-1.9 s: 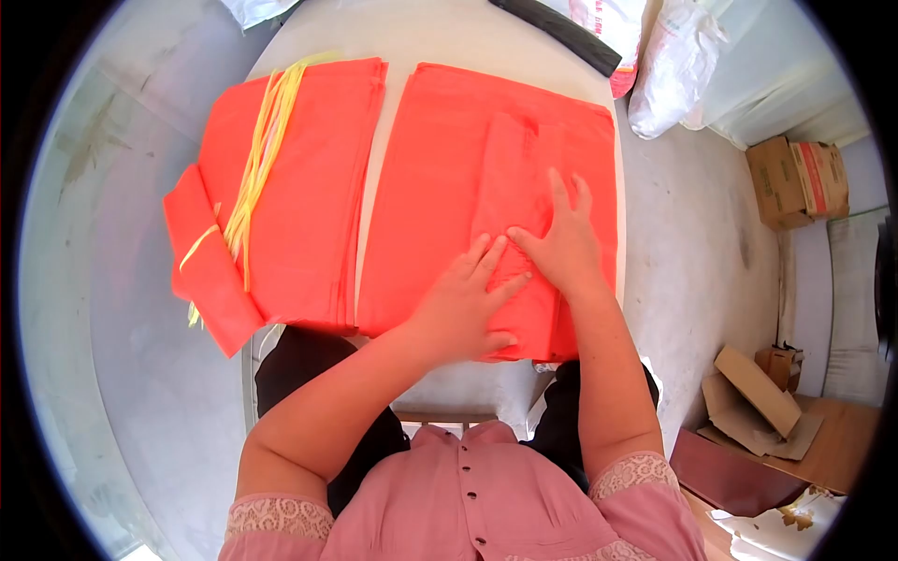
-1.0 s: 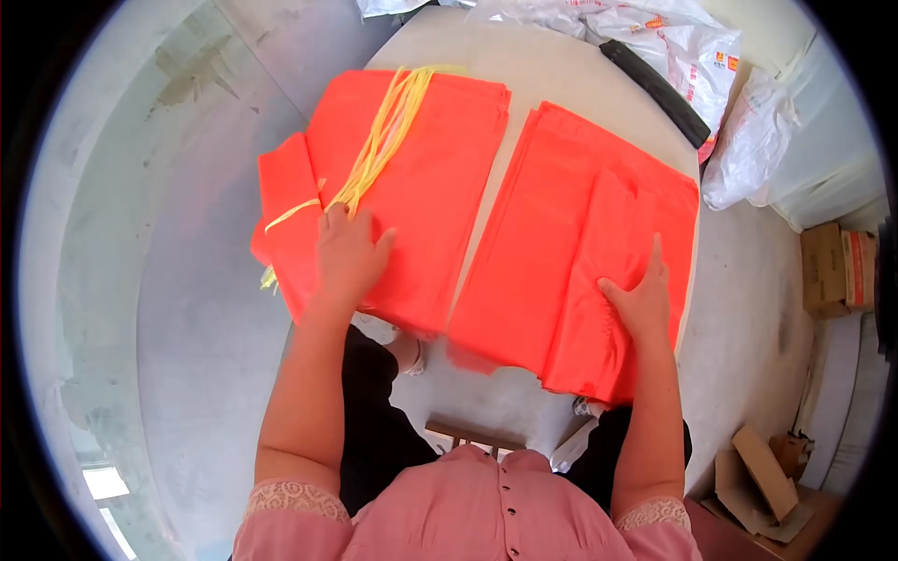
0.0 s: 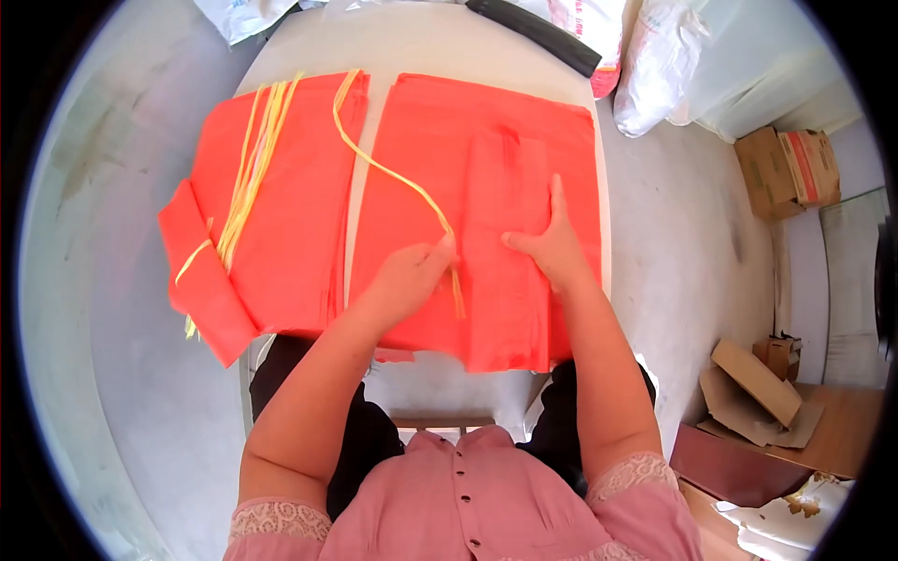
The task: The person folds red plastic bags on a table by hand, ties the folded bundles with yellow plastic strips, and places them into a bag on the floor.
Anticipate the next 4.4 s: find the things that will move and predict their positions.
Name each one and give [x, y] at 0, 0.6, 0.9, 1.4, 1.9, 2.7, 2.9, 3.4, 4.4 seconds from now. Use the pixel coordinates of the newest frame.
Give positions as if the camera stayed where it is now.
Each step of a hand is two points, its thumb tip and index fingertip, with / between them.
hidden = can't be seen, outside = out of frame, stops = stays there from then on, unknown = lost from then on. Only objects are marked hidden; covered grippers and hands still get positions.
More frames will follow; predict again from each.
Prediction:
folded red plastic bag bundle: [505, 247] [500, 260] [488, 254] [505, 257] [502, 257] [502, 257] [502, 257] [502, 257] [510, 263]
yellow plastic strip: [394, 175] [421, 202] [419, 213] [429, 247] [457, 248] [565, 254] [568, 250] [564, 248] [528, 234]
left hand: [448, 239]/[450, 268] [491, 270]/[485, 239] [465, 282]/[449, 231] [482, 296]/[468, 227] [434, 260]/[434, 246] [438, 210]/[449, 218] [447, 212]/[460, 213] [450, 216]/[447, 226] [511, 236]/[519, 228]
right hand: [506, 237]/[556, 179] [544, 232]/[559, 220] [534, 268]/[545, 235] [583, 260]/[577, 253] [605, 267]/[602, 271] [629, 244]/[624, 261] [633, 223]/[620, 240] [660, 207]/[622, 213] [556, 201]/[509, 199]

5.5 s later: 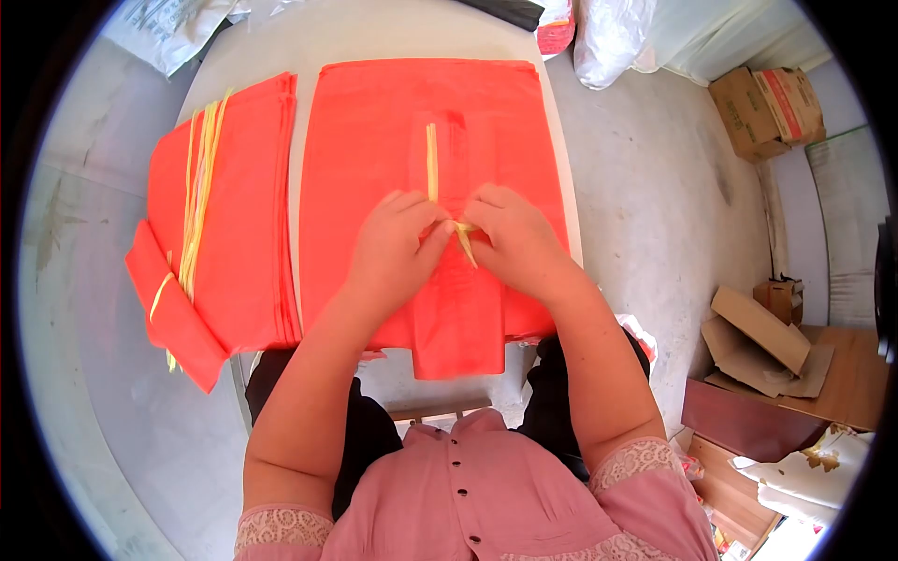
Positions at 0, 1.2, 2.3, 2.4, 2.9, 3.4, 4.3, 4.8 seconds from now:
yellow plastic strip: [459, 227] [440, 227] [455, 215] [453, 214] [435, 219] [436, 222] [444, 224] [445, 222]
left hand: [445, 227]/[441, 224] [422, 229]/[396, 237] [429, 234]/[455, 197] [435, 234]/[453, 205] [430, 220]/[428, 230] [431, 216]/[429, 229] [438, 233]/[437, 226] [435, 230]/[433, 224]
right hand: [472, 233]/[475, 228] [466, 223]/[476, 236] [443, 224]/[449, 232] [443, 223]/[448, 233] [446, 229]/[453, 225] [452, 230]/[450, 222] [452, 229]/[449, 222] [452, 225]/[449, 205]

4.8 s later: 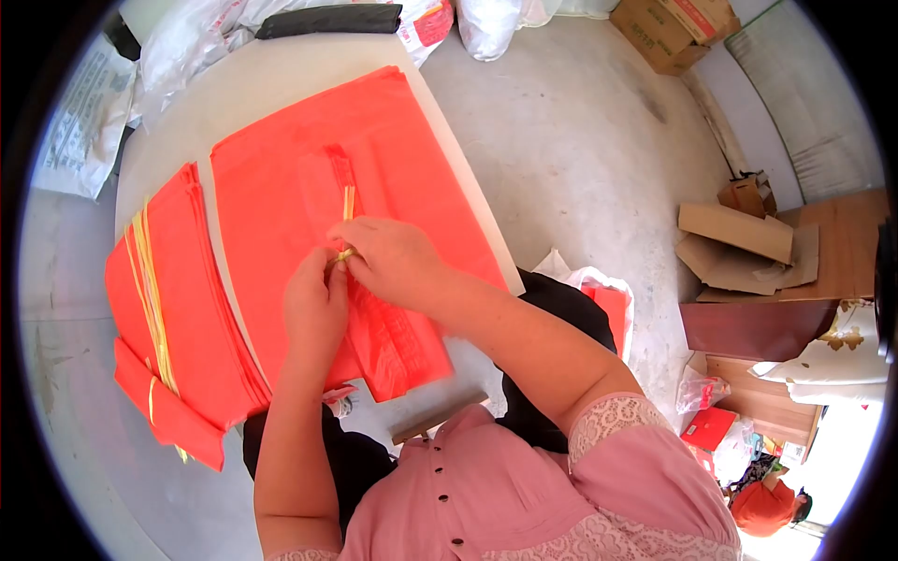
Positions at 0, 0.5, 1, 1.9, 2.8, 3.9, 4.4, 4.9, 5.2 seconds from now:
folded red plastic bag bundle: [366, 262] [367, 263] [366, 266] [367, 266] [354, 292] [398, 271] [578, 294] [596, 356] [603, 353]
yellow plastic strip: [344, 254] [351, 256] [341, 261] [357, 258] [340, 285] [391, 253] [587, 250] [596, 359] [607, 349]
left hand: [340, 264]/[337, 259] [340, 260]/[340, 264] [332, 260]/[329, 272] [334, 300]/[326, 288] [350, 318]/[354, 300] [407, 331]/[397, 307] [613, 441]/[598, 385] [595, 437]/[590, 402] [598, 435]/[590, 398]
right hand: [350, 255]/[341, 238] [355, 262]/[346, 261] [357, 265]/[360, 263] [393, 266]/[396, 193] [363, 263]/[353, 228] [423, 293]/[431, 229] [633, 301]/[614, 235] [610, 386]/[615, 355] [617, 378]/[625, 348]

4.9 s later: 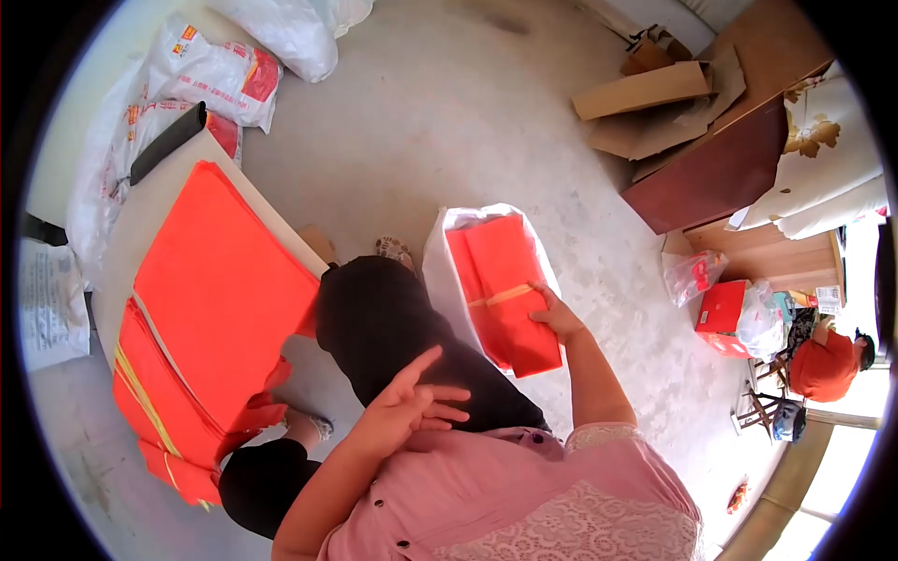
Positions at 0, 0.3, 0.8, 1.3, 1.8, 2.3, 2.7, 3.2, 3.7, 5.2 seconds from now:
folded red plastic bag bundle: [507, 292] [505, 286] [489, 289] [486, 292] [488, 291] [488, 291] [488, 291] [487, 292] stops
yellow plastic strip: [505, 295] [504, 281] [485, 289] [483, 290] [488, 290] [488, 290] [488, 290] [488, 291] [482, 295] [487, 302]
folded red plastic bag bundle: [503, 230] [503, 230] [503, 230] [503, 230] [526, 288] stops
left hand: [431, 389]/[433, 351] [431, 385]/[430, 347] [423, 390]/[424, 349] [419, 392]/[422, 350] [418, 393]/[424, 353] [414, 391]/[426, 352] [414, 392]/[428, 351] [414, 391]/[431, 355] [408, 392]/[428, 352] [480, 471]/[499, 450]
right hand: [529, 317]/[526, 282] [525, 306]/[524, 271] [506, 312]/[502, 280] [500, 319]/[496, 284] [522, 272]/[534, 252] [521, 250]/[528, 250] [510, 275]/[520, 259] [475, 332]/[466, 325] [481, 251]/[483, 226] [315, 495]/[262, 473]

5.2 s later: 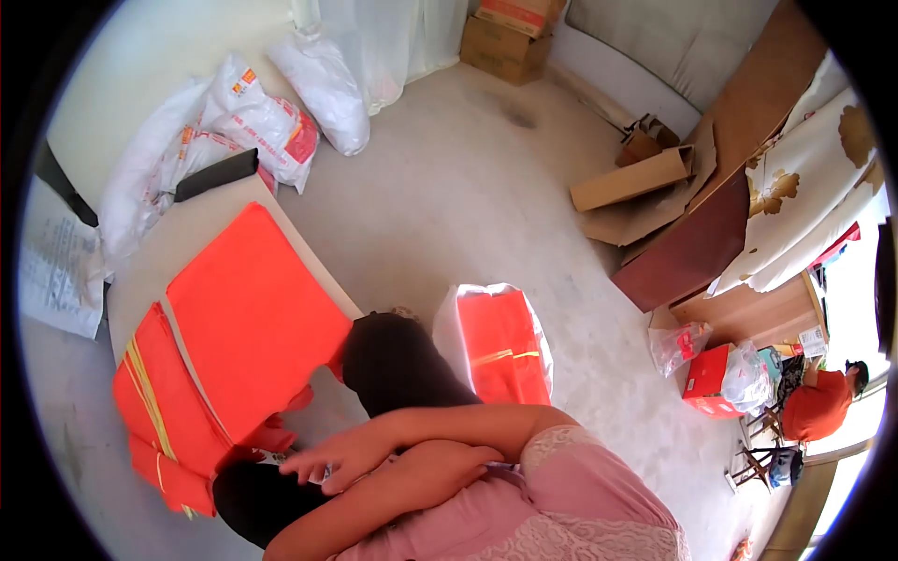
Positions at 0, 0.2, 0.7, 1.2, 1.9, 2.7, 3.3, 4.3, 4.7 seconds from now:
left hand: [487, 470]/[502, 454] [494, 490]/[508, 473] [489, 524]/[497, 510] [476, 517]/[475, 501] [464, 508]/[460, 489] [462, 502]/[465, 486] [457, 509]/[470, 473] [454, 510]/[453, 493] [450, 508]/[447, 484]
right hand: [334, 491]/[284, 468] [350, 553]/[307, 547] outside outside outside outside outside outside outside

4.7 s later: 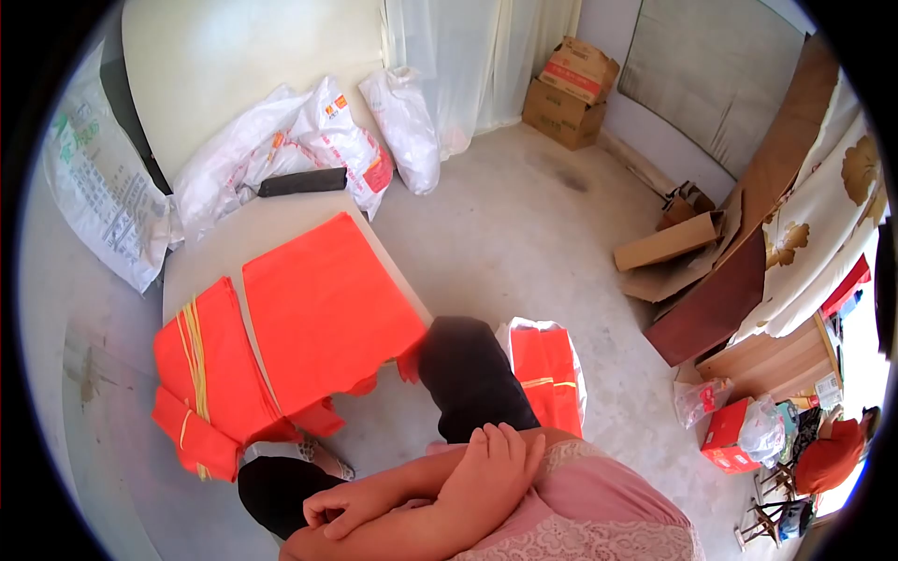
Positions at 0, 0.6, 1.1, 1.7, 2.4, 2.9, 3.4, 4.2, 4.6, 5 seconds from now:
left hand: [513, 460]/[515, 436] [510, 459]/[511, 442] [511, 460]/[511, 447] [505, 462]/[509, 446] [513, 460]/[531, 433] [510, 464]/[528, 432] [506, 460]/[528, 429] [520, 458]/[539, 425] [517, 457]/[534, 423] [517, 463]/[530, 427]
right hand: [361, 553]/[374, 530] outside/[400, 540] [344, 534]/[332, 527] [344, 544]/[333, 531] [357, 545]/[329, 516] [354, 449]/[490, 433] [351, 447]/[497, 438] [356, 514]/[342, 464] [356, 519]/[333, 506] [364, 526]/[348, 522]

